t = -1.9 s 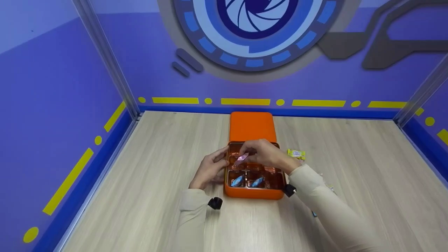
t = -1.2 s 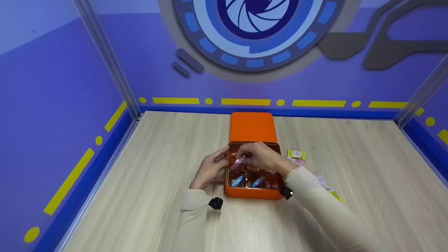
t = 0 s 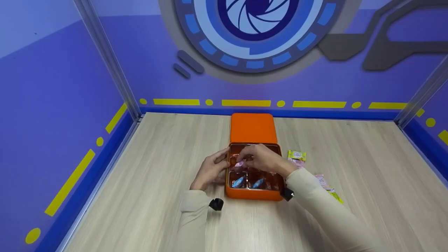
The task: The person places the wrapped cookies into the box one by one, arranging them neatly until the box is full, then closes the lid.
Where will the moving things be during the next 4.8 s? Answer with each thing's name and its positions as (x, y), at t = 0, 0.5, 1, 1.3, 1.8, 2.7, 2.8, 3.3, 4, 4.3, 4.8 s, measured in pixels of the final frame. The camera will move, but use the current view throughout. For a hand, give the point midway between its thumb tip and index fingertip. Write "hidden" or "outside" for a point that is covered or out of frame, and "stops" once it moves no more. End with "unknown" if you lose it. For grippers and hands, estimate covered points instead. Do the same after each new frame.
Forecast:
right hand: (242, 166) (242, 165) (244, 166) (248, 166) (258, 167) (285, 169) (288, 169) (301, 173) (313, 180) (316, 184) (316, 186)

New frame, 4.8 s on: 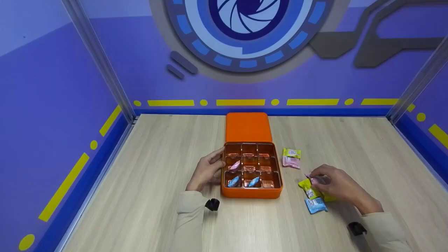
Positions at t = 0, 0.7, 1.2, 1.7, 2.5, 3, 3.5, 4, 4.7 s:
pink wrapped cookie: (314, 178) (314, 173) (316, 174) (313, 173) (301, 169) (293, 166) (283, 164) (274, 161) (264, 159)
right hand: (311, 183) (313, 175) (314, 177) (313, 176) (302, 173) (295, 170) (285, 167) (278, 164) (268, 161)

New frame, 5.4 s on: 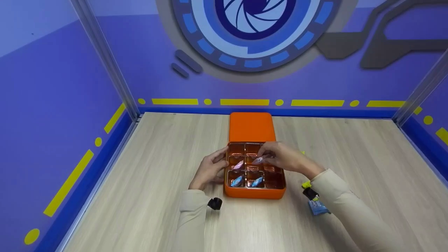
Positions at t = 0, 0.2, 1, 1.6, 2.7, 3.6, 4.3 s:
right hand: (263, 161) (260, 162) (256, 165) (256, 167) (255, 167) (262, 166) (277, 169)

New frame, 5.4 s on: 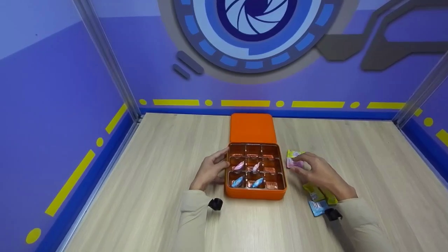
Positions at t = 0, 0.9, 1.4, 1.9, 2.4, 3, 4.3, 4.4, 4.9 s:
pink wrapped cookie: (295, 164) (293, 165) (294, 167) (295, 168) (295, 166) (295, 165) (288, 157) (287, 157) (281, 160)
right hand: (294, 167) (293, 170) (295, 173) (293, 172) (293, 168) (294, 168) (289, 161) (287, 161) (282, 164)

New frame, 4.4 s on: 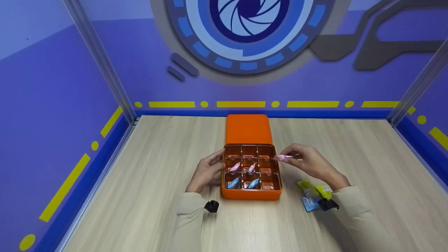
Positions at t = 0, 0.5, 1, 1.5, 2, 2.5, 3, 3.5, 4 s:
pink wrapped cookie: (282, 157) (276, 161) (272, 162) (269, 164) (270, 165) stops
right hand: (283, 162) (278, 164) (273, 166) (269, 167) (271, 168) (269, 171) (269, 172) (268, 172) (271, 171)

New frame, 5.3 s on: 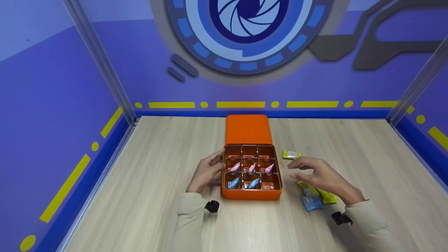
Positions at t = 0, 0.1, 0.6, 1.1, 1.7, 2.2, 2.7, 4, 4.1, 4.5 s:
right hand: (290, 175) (291, 176) (297, 177) (299, 176) (302, 183) (305, 193) (308, 199) (307, 208) stops

